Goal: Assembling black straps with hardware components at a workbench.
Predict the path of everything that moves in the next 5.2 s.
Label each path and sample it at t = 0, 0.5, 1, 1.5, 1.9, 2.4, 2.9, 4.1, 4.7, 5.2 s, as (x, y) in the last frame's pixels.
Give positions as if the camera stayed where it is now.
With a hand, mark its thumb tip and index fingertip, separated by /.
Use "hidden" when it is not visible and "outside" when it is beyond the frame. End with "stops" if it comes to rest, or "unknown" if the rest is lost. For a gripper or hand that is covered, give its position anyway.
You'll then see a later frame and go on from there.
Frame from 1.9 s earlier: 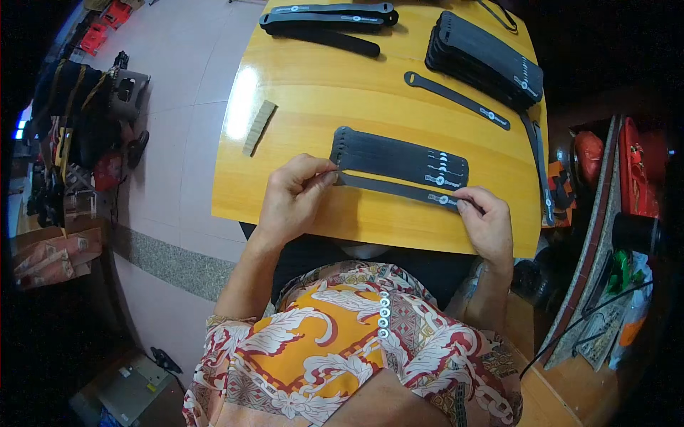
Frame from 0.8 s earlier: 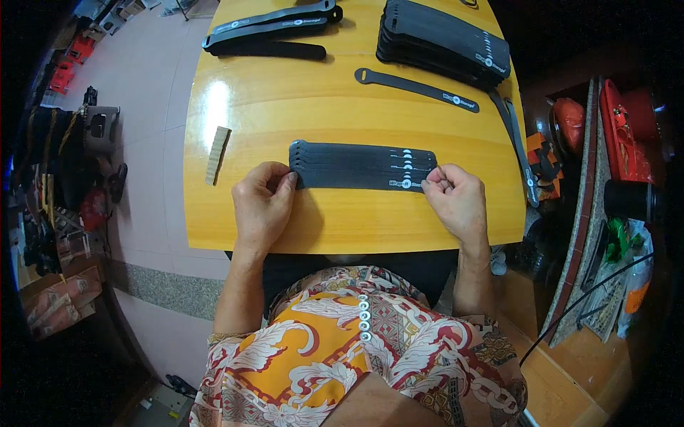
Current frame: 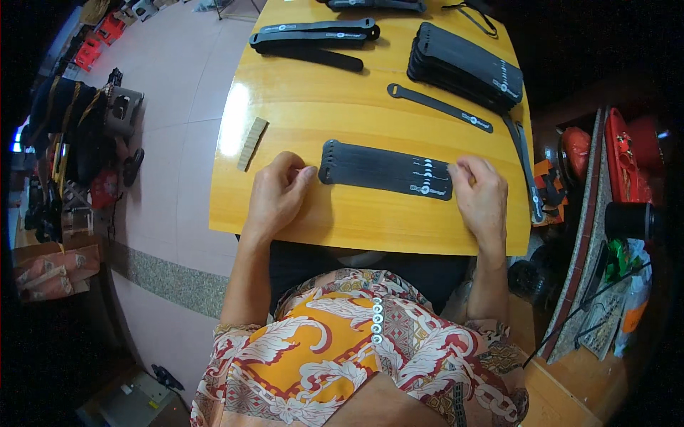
black strap with white logo: (441, 106) (444, 113) (387, 218) (388, 199) (383, 192) (385, 191) (383, 189) hidden hidden hidden
black strap with white logo: (525, 168) (525, 168) (525, 168) (525, 168) (525, 168) (525, 168) (525, 168) (523, 180) (522, 210) (523, 209)
black strap with white logo: hidden hidden hidden hidden hidden hidden hidden (519, 151) (527, 214) (526, 212)
thick stack of black strap rows: (466, 66) (466, 66) (466, 66) (466, 66) (466, 66) (466, 66) (466, 66) (466, 66) (503, 110) (453, 60)
left hand: (312, 168)/(302, 169) (333, 188)/(326, 180) (355, 221)/(354, 216) (324, 194)/(325, 191) (321, 182)/(318, 179) (318, 178)/(315, 176) (318, 178)/(315, 176) (401, 179)/(406, 166) (496, 147)/(521, 123) (479, 97)/(498, 75)
right hand: (455, 170)/(462, 168) (449, 114)/(447, 106) (429, 232)/(429, 225) (450, 209)/(449, 204) (446, 199)/(449, 199) (443, 199)/(447, 199) (441, 199)/(446, 198) (522, 149)/(532, 149) (527, 162)/(528, 161) (526, 181)/(527, 178)

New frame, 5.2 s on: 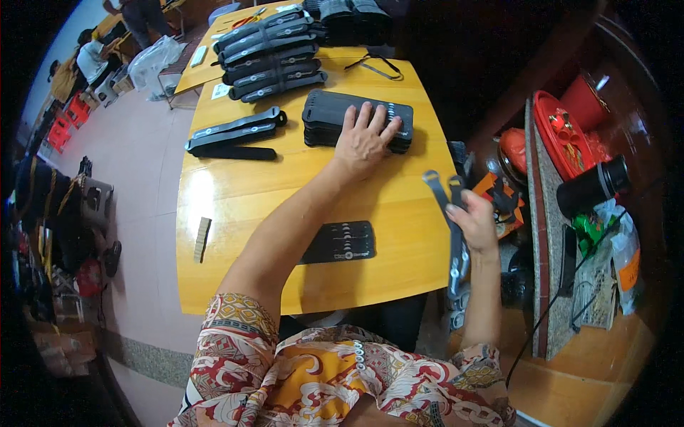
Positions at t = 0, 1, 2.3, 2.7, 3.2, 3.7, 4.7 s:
black strap with white logo: (455, 235) (439, 241) (419, 255) (353, 280) (346, 282) (355, 289) (360, 288)
black strap with white logo: (463, 235) (429, 229) (345, 179) stops
left hand: (388, 146)/(399, 119) (421, 203)/(416, 220) (314, 191)/(303, 178) (346, 290)/(345, 281) (308, 287)/(308, 285) (313, 291)/(311, 288) (317, 288)/(316, 284)
right hand: (449, 208)/(449, 206) (432, 223)/(438, 200) (407, 266)/(411, 254) (355, 287)/(355, 277) (384, 282)/(388, 275) (487, 258)/(478, 258) (381, 208)/(375, 213)

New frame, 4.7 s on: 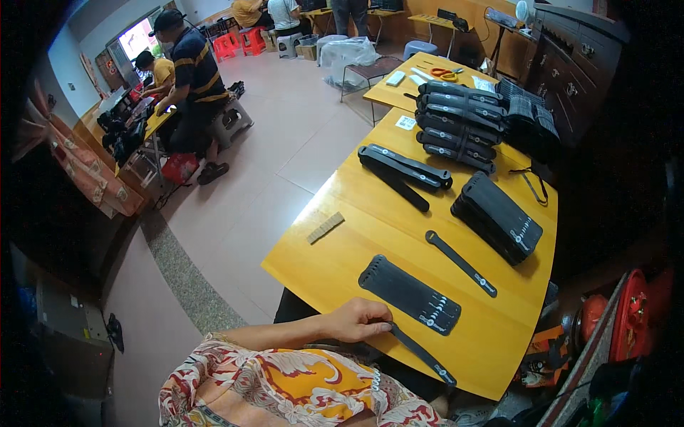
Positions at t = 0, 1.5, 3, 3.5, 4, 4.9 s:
black strap with white logo: (419, 350) (406, 347) (399, 307) (402, 305) (406, 308) (414, 301)
left hand: (388, 328)/(389, 324) (380, 332)/(384, 329) (357, 278)/(356, 276) (357, 278)/(358, 275) (369, 284)/(369, 279) (374, 273)/(376, 270)
right hand: (467, 302)/(459, 302) (419, 373)/(425, 361) (446, 333)/(448, 332) (446, 331)/(448, 329) (458, 333)/(460, 333) (458, 324)/(459, 321)

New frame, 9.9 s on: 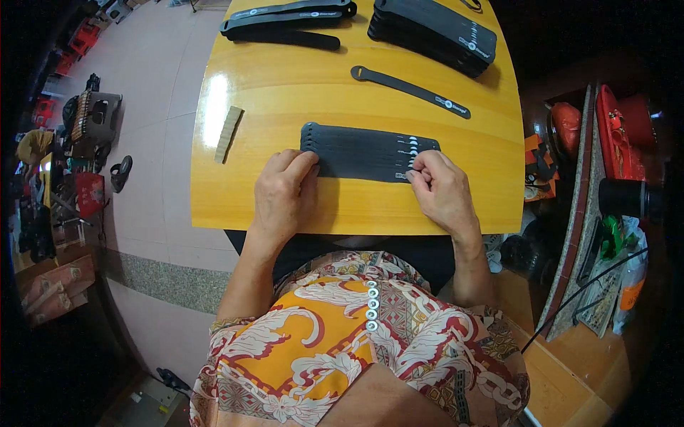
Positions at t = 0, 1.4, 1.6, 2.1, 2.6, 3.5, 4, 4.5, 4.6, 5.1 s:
black strap with white logo: (413, 89) (359, 171) (362, 177) (372, 174) (376, 186) (362, 179) stops
left hand: (311, 167)/(313, 157) (325, 183)/(317, 158) (324, 191)/(324, 185) (312, 181)/(319, 176) (311, 187)/(313, 182) (295, 175)/(294, 174) (297, 174)/(294, 172) (300, 171)/(296, 172) (299, 170)/(295, 171) (296, 168)/(291, 167)
right hand: (414, 171)/(420, 164) (408, 188)/(405, 183) (411, 194)/(411, 185) (439, 187)/(439, 185) (449, 191)/(447, 190) (428, 186)/(430, 183) (429, 184)/(432, 184) stops

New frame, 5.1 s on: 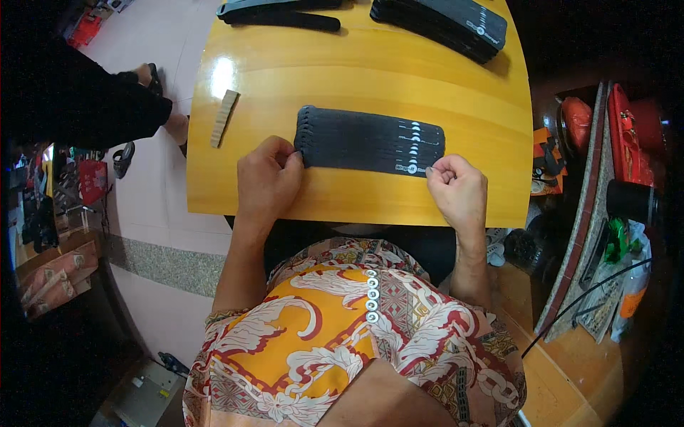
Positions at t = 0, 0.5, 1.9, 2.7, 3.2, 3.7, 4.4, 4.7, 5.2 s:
overlapping row of black straps: (369, 141) (367, 143) (359, 144) (361, 145) (361, 144) (360, 139) (385, 136) (367, 142) (374, 136)
small ridged tan strip: (224, 118) (224, 118) (293, 133) (293, 133) (292, 135) (264, 124) (268, 131) stops
left hand: (294, 154)/(289, 153) (331, 153)/(326, 121) (288, 156)/(288, 126) (293, 159)/(291, 127) (293, 157)/(291, 126) (284, 127)/(263, 95) (396, 167)/(392, 118) (373, 170)/(373, 120) (371, 156)/(369, 111)
right hand: (431, 171)/(436, 172) (416, 148)/(426, 144) (323, 144)/(319, 122) (323, 147)/(320, 122) (319, 147)/(320, 120) (386, 107)/(384, 100) (432, 130)/(430, 123) (407, 132)/(404, 125) (415, 128)/(413, 120)

